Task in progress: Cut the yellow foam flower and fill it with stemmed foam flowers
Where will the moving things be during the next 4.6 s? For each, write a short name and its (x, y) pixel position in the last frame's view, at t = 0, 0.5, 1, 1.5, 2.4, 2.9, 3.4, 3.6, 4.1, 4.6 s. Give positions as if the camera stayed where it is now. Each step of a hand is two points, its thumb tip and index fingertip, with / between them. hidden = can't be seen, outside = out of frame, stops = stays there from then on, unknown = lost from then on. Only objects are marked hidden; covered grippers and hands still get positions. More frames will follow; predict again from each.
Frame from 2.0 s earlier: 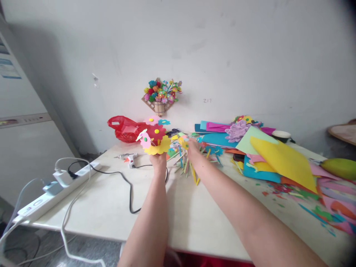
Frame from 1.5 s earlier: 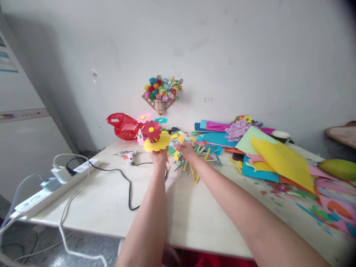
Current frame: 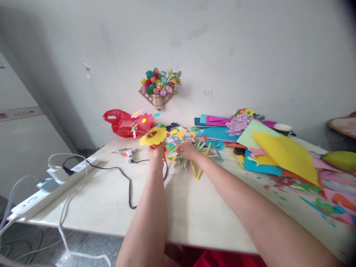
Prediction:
yellow foam flower holder with bouquet: (154, 137) (148, 138) (147, 139) (147, 138) (147, 132) (137, 125) (162, 135) (167, 138) (168, 141) (163, 138)
small yellow stemmed foam flower: hidden (180, 135) (168, 120) (180, 134) hidden hidden hidden hidden hidden hidden
left hand: (165, 139)/(161, 141) (160, 140)/(156, 142) (158, 140)/(155, 141) (158, 139)/(154, 141) (159, 136)/(156, 138) (150, 128)/(145, 130) (173, 136)/(168, 138) (177, 141)/(173, 142) (179, 146)/(175, 144) (173, 141)/(171, 143)
right hand: (176, 152)/(175, 152) (174, 146)/(170, 146) (168, 122)/(165, 129) (170, 141)/(171, 143) (162, 151)/(162, 153) (169, 134)/(168, 139) (191, 138)/(191, 140) (197, 145)/(194, 147) (193, 153)/(193, 155) (190, 151)/(190, 155)

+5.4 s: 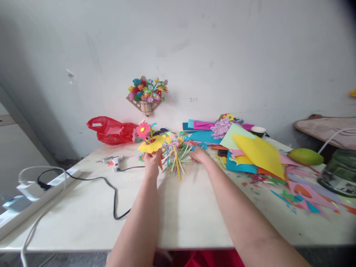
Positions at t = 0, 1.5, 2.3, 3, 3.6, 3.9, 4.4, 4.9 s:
blue foam flower with yellow stem: (201, 147) (172, 98) (154, 116) (154, 122) stops
right hand: (190, 155)/(190, 156) (161, 117)/(164, 122) (156, 133)/(157, 133) (157, 135)/(158, 137) (157, 137)/(156, 137) stops

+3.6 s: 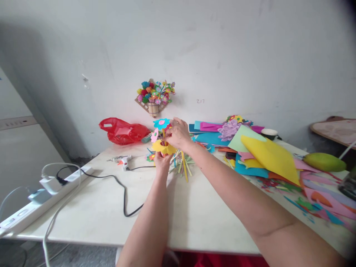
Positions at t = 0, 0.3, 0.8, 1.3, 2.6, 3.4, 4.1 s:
yellow foam flower holder with bouquet: (164, 148) (163, 148) (162, 147) (162, 147) hidden (160, 145) (156, 144)
blue foam flower with yellow stem: (162, 124) (161, 125) (161, 125) (161, 124) (215, 94) (200, 140) hidden
right hand: (165, 138)/(165, 138) (165, 138)/(165, 139) (163, 138)/(164, 138) (164, 137)/(164, 139) (193, 116)/(190, 118) (193, 145)/(193, 147) unknown

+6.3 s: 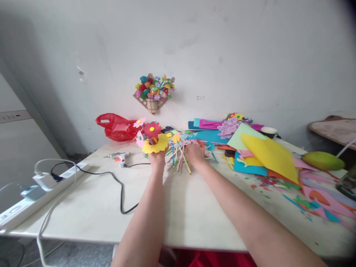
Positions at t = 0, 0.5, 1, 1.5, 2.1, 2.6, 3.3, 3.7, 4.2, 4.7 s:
yellow foam flower holder with bouquet: hidden (157, 144) (159, 142) (160, 141) (161, 140) (162, 140) (164, 140) (163, 141) (163, 142) (159, 141)
pale blue foam flower with pink stem: hidden hidden (180, 135) (174, 122) (211, 94) (190, 90) (174, 105) (170, 113) (169, 114) (160, 113)
right hand: (189, 149)/(188, 150) (183, 150)/(185, 149) (182, 142)/(181, 143) (177, 137)/(177, 138) (186, 115)/(188, 118) (170, 116)/(174, 122) (166, 127)/(169, 128) (164, 134)/(167, 134) (164, 133)/(166, 134) (181, 131)/(181, 135)

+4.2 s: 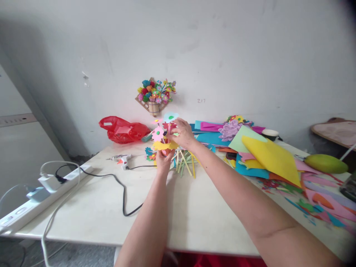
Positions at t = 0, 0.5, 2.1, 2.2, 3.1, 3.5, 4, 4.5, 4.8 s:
pale blue foam flower with pink stem: (171, 117) (162, 116) (159, 121) (158, 119) (160, 118) (164, 119) stops
pink foam flower with yellow stem: hidden hidden hidden hidden (213, 113) (213, 98) (205, 92) (191, 93) (178, 102)
left hand: (174, 150)/(167, 148) (170, 148)/(165, 148) (173, 149)/(170, 149) (173, 149)/(170, 149) (173, 150)/(172, 151) stops
right hand: (166, 136)/(168, 136) (183, 133)/(183, 138) unknown

